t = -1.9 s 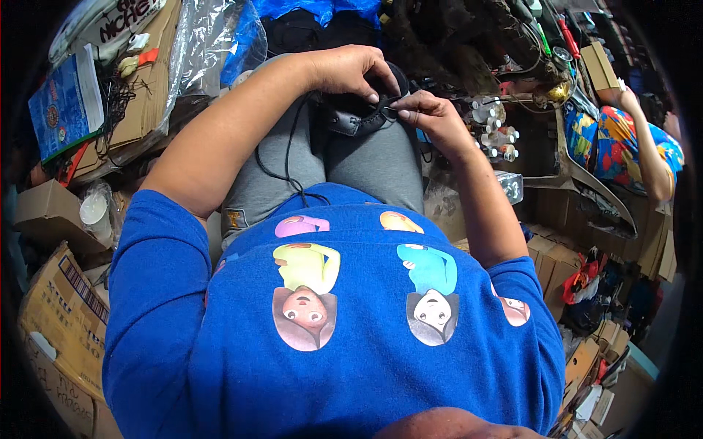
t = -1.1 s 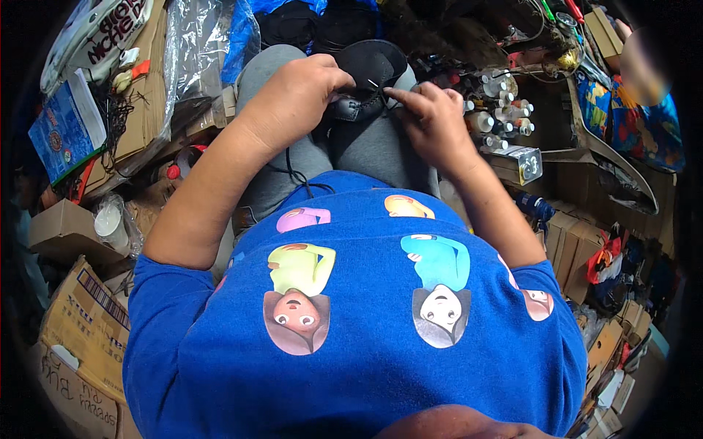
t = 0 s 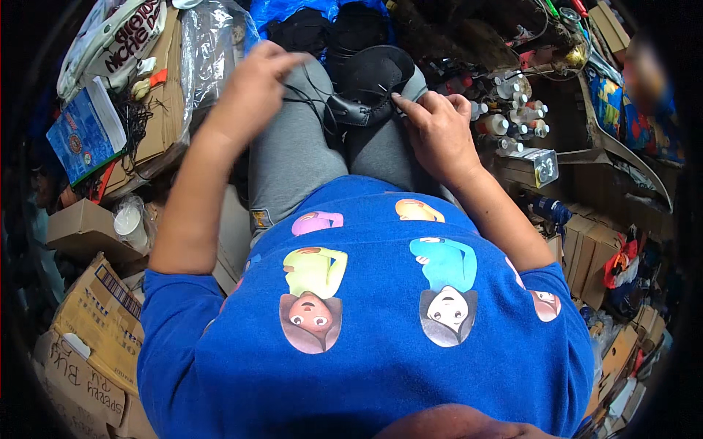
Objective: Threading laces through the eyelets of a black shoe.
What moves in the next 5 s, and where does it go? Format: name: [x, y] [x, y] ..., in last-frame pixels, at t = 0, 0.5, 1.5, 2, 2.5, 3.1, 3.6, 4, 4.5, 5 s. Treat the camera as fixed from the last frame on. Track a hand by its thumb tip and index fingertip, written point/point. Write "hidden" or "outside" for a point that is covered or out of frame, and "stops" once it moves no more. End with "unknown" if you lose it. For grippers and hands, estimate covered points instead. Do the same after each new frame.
black shoe: [369, 86] [377, 86] [377, 86] [378, 83] [386, 85] [370, 84] [370, 84] [370, 84] [374, 93] [372, 95]
black lace: [310, 99] [392, 102] [392, 101] [397, 96] [423, 89] [326, 96] [329, 108] [315, 77] [411, 91] [402, 97]
left hand: [274, 78]/[298, 60] [355, 90]/[370, 84] [359, 95]/[367, 81] [357, 90]/[354, 86] [371, 87]/[376, 82] [273, 80]/[285, 74] [293, 99]/[288, 92] unknown
right hand: [414, 120]/[396, 99] [425, 106]/[402, 95] [405, 104]/[398, 89] [414, 99]/[420, 97] [454, 77]/[458, 70] [463, 103]/[461, 101] [450, 106]/[439, 102] [562, 192]/[564, 189] [423, 91]/[419, 81] [413, 110]/[407, 98]

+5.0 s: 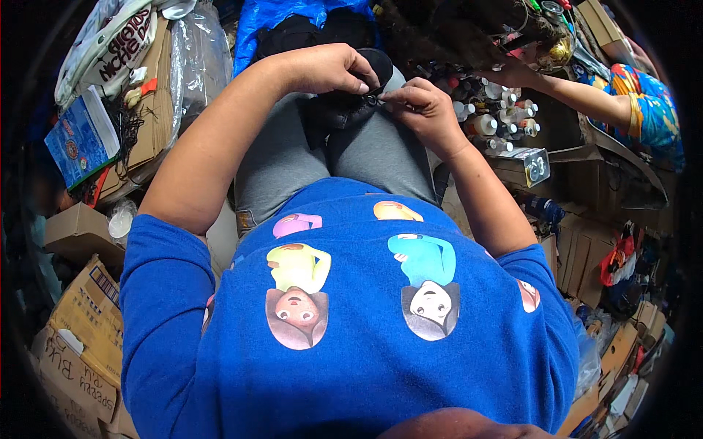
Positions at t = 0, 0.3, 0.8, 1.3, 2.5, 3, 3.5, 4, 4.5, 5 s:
black shoe: [351, 99] [350, 101] [353, 87] [354, 88] [353, 89] [363, 88] [359, 93] [350, 93] stops
black lace: [379, 99] [374, 102] [383, 99] [409, 81] [296, 83] [266, 95] [278, 85] [389, 106] [385, 104] [382, 98]
left hand: [366, 94]/[373, 87] [353, 97]/[371, 90] [314, 96]/[318, 76] [337, 89]/[334, 78] [242, 59]/[249, 55] [351, 131]/[350, 104] [383, 88]/[383, 67] [369, 76]/[371, 71] [355, 80]/[378, 75] [359, 88]/[379, 79]
right hand: [392, 111]/[385, 99] [397, 108]/[386, 104] [394, 93]/[389, 92] [466, 60]/[446, 58] [480, 141]/[481, 119] [376, 81]/[400, 78] [384, 108]/[399, 109] [413, 106]/[399, 90] [402, 99]/[386, 86] [397, 95]/[384, 87]

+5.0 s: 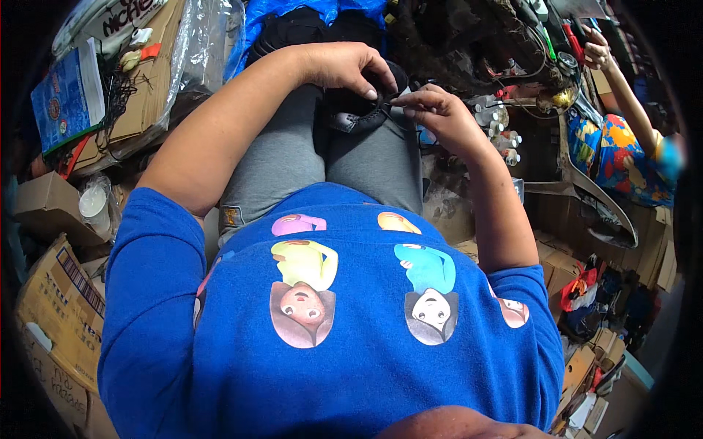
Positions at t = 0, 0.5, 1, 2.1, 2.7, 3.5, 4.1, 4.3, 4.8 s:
black lace: [393, 114] [393, 114] [378, 101] [348, 94] [385, 125] [385, 117] [375, 102] [375, 101] [393, 119]
left hand: [372, 99]/[393, 94] [370, 99]/[393, 89] [366, 88]/[378, 67] [334, 95]/[343, 90] [347, 93]/[358, 90] [346, 96]/[359, 90] [366, 101]/[362, 94] [356, 99]/[351, 94] [361, 98]/[363, 92]
right hand: [407, 113]/[396, 103] [403, 111]/[394, 102] [392, 107]/[392, 95] [399, 130]/[385, 106] [405, 112]/[386, 102] [404, 120]/[389, 101] [383, 110]/[383, 99] [383, 108]/[386, 101] [423, 129]/[424, 125]

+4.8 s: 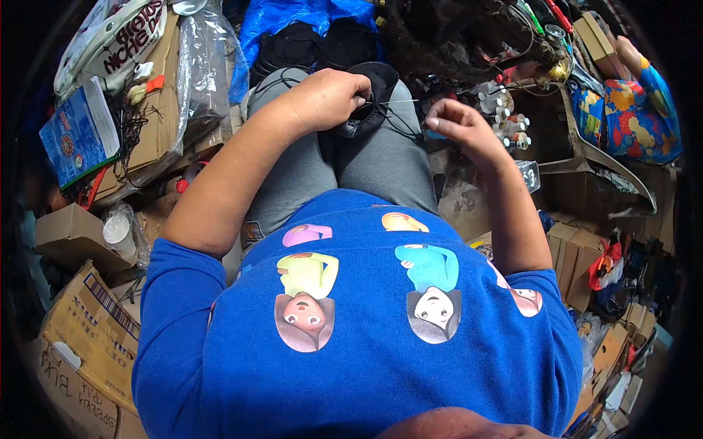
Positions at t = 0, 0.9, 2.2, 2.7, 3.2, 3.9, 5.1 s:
black lace: [395, 119] [380, 102] [399, 124] [378, 110] [404, 107] [394, 115] [410, 130]
left hand: [362, 102]/[363, 96] [344, 103]/[351, 99] [110, 75]/[110, 51] [317, 99]/[313, 94] [376, 97]/[384, 79] [370, 107]/[382, 100] [268, 23]/[279, 52]
right hand: [426, 123]/[426, 120] [404, 108]/[401, 105] [519, 184]/[515, 173] [402, 117]/[406, 116] [410, 103]/[404, 92] [401, 120]/[393, 113] [409, 97]/[412, 90]

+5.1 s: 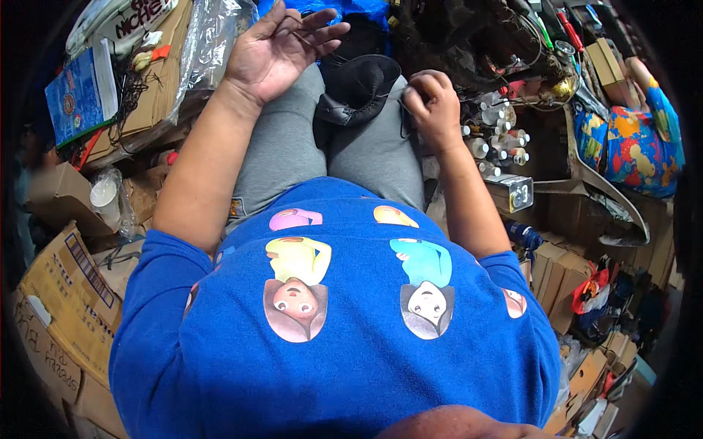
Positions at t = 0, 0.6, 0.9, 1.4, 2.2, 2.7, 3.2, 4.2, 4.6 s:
black lace: [398, 112] [390, 107] [390, 112] [390, 112] [397, 111] [390, 107] [394, 109] [340, 100] [376, 101]
left hand: [276, 3]/[282, 31] [264, 17]/[265, 37] [337, 103]/[334, 78] [359, 113]/[359, 100] [376, 85]/[387, 77] [367, 87]/[387, 86] [370, 94]/[390, 88] [324, 102]/[336, 92] [338, 96]/[357, 89]
right hand: [408, 93]/[412, 87] [468, 104]/[455, 118] [438, 102]/[437, 73] [386, 83]/[406, 83] [413, 113]/[405, 101] [407, 107]/[397, 95] [406, 108]/[394, 99] [393, 124]/[379, 100] [402, 113]/[385, 97]

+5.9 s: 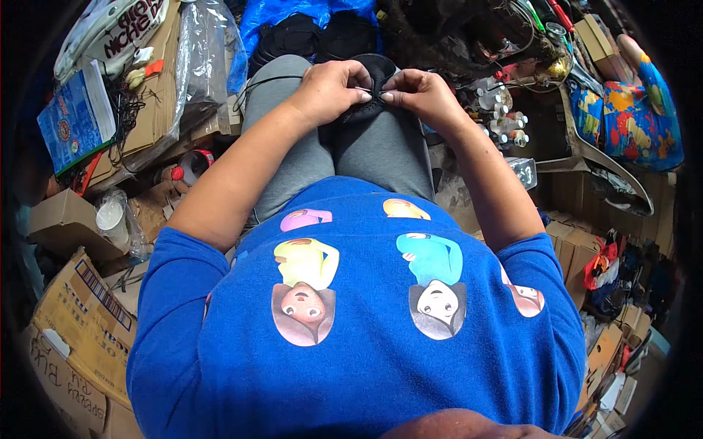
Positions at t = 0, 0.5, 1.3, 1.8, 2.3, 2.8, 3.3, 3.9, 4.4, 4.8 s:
black shoe: [369, 90] [367, 88] [368, 86] [357, 87] [357, 87] [357, 87] [357, 93] stops
black lace: [376, 97] [384, 99] [399, 92] [363, 89] [356, 91] [374, 91] [388, 92] [382, 99] [383, 97] [372, 87]
left hand: [361, 95]/[363, 86] [348, 92]/[349, 85] [357, 91]/[360, 85] [259, 78]/[263, 75] [244, 89]/[250, 76] [84, 53]/[83, 37] [372, 88]/[373, 74] [368, 94]/[379, 89] [366, 94]/[379, 90] [366, 82]/[378, 64]
right hand: [385, 97]/[383, 89] [398, 102]/[402, 98] [422, 73]/[424, 64] [444, 99]/[446, 99] [425, 115]/[419, 100] [522, 187]/[517, 177] [404, 92]/[398, 83] [393, 108]/[391, 98] [400, 106]/[392, 103] [380, 95]/[386, 88]

